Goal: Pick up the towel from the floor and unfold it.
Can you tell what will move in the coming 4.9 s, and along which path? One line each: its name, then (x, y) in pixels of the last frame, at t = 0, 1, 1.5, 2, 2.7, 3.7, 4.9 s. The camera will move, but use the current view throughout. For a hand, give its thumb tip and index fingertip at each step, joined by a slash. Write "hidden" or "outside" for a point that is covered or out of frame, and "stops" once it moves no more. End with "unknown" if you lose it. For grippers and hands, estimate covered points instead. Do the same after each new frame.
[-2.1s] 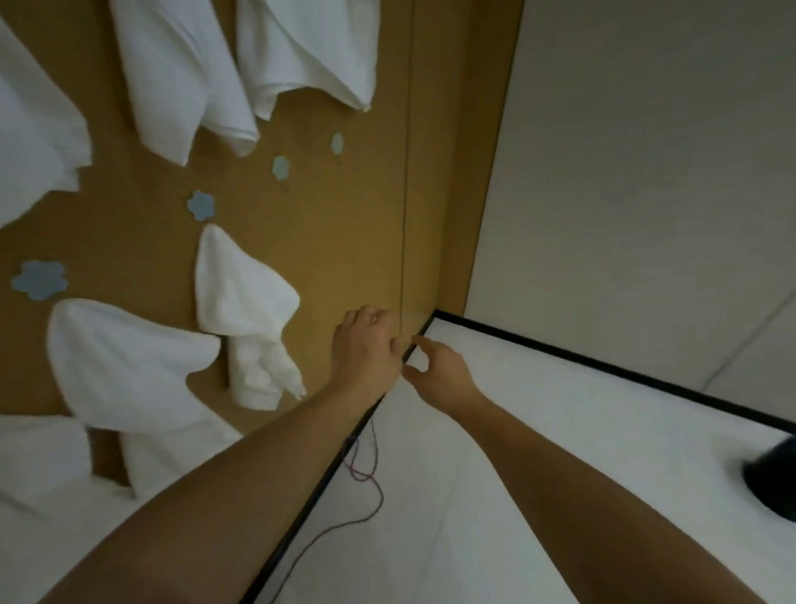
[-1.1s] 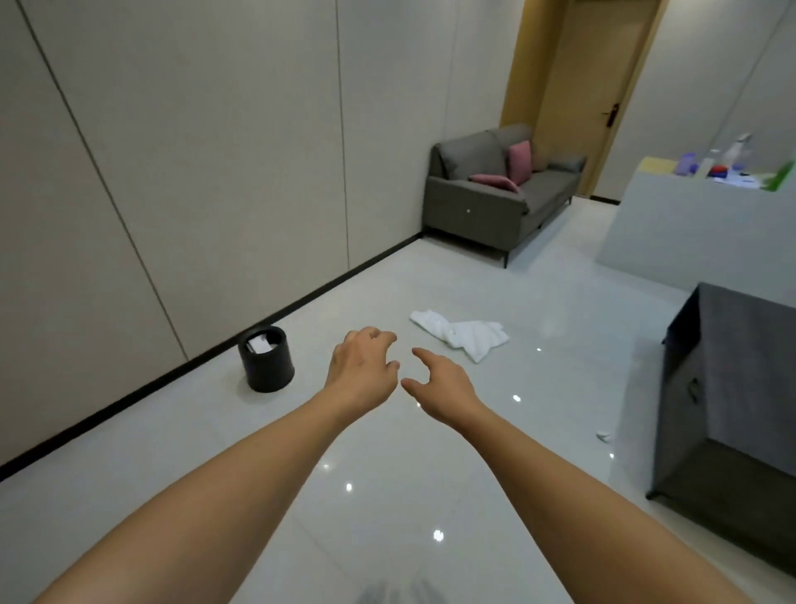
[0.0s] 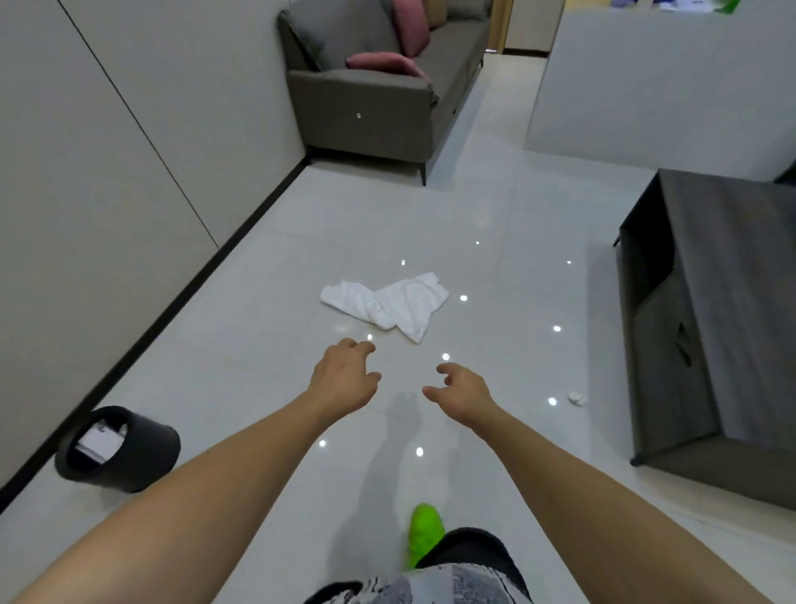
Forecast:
white towel: (414, 304) (414, 304) (414, 304) (413, 298) (431, 236) (726, 253) hidden
left hand: (377, 371)/(368, 344) (371, 256)/(366, 255) (394, 315)/(390, 315) (394, 326)/(389, 326) (440, 179)/(440, 180) outside unknown
right hand: (423, 387)/(440, 367) (401, 270)/(409, 277) (416, 317)/(415, 322) (413, 326)/(413, 327) (444, 165)/(448, 160) outside unknown

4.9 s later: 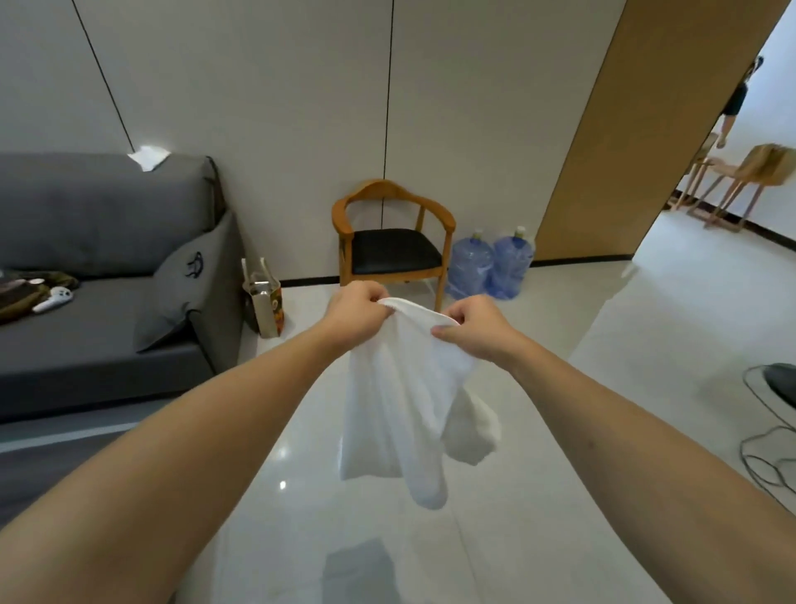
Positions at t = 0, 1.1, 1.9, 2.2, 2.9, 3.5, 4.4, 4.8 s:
white towel: (404, 392) (96, 329) outside outside outside outside outside outside
left hand: (396, 303)/(398, 308) outside outside unknown
right hand: (427, 327)/(436, 336) (36, 277)/(74, 275) outside outside outside (86, 440)/(94, 444) outside outside

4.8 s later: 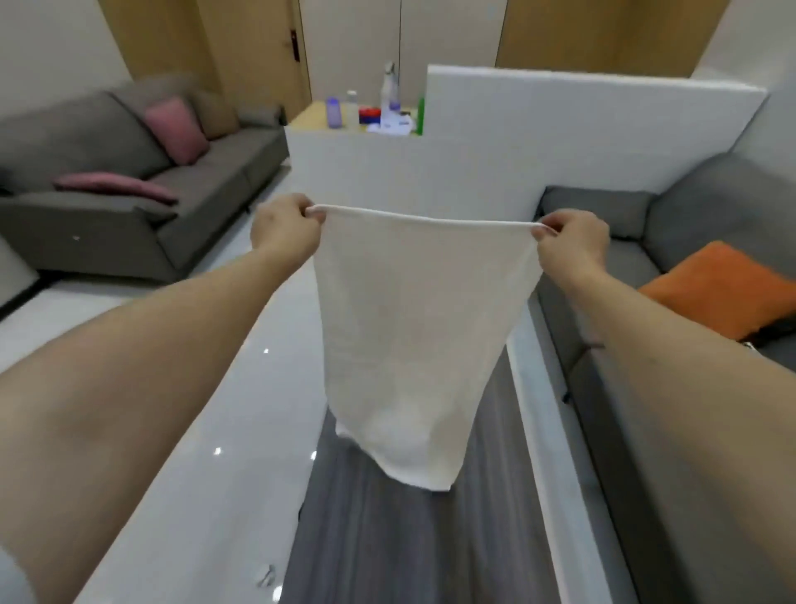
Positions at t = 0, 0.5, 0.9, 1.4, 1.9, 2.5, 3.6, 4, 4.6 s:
white towel: (413, 334) (420, 331) (405, 495) (399, 533) (407, 459) (406, 450) (397, 535) (404, 571) (393, 563)
left hand: (317, 211)/(317, 221) (288, 280)/(292, 291) (299, 531)/(303, 537) (311, 602)/outside (343, 412)/(342, 416) (347, 505)/(330, 500) outside outside (363, 547)/(354, 545)
right hand: (538, 228)/(534, 233) (570, 324)/(565, 317) (511, 576)/(509, 570) outside (481, 422)/(480, 424) (461, 518)/(474, 515) outside outside (363, 535)/(362, 538)

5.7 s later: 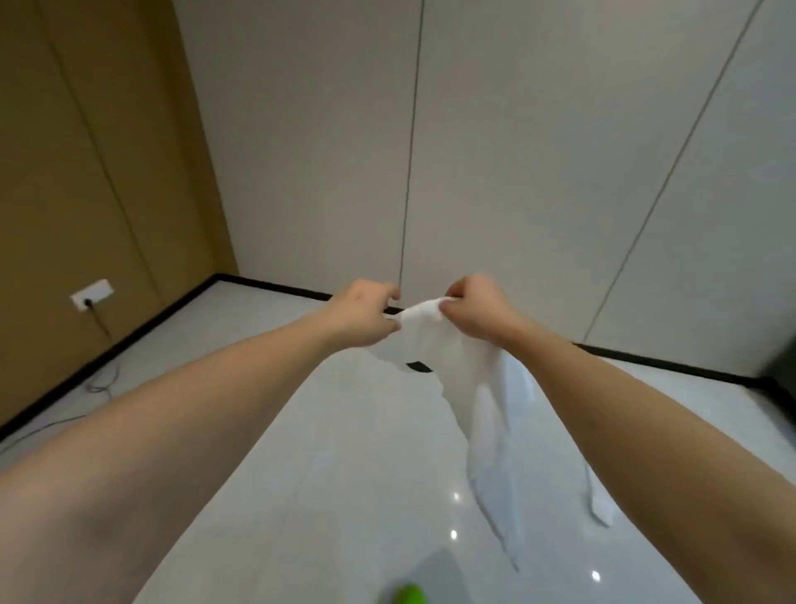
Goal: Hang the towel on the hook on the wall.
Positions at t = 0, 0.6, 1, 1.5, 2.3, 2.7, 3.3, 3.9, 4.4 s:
white towel: (483, 392) (266, 225) (191, 216) (153, 170) (27, 160) outside outside outside outside
left hand: (401, 319)/(397, 295) (211, 202)/(195, 182) (166, 175)/(149, 155) (128, 148)/(125, 145) outside outside outside outside outside
right hand: (452, 308)/(451, 318) (219, 183)/(226, 191) (160, 167)/(164, 170) (123, 141)/(129, 140) outside/(13, 133) outside outside outside outside

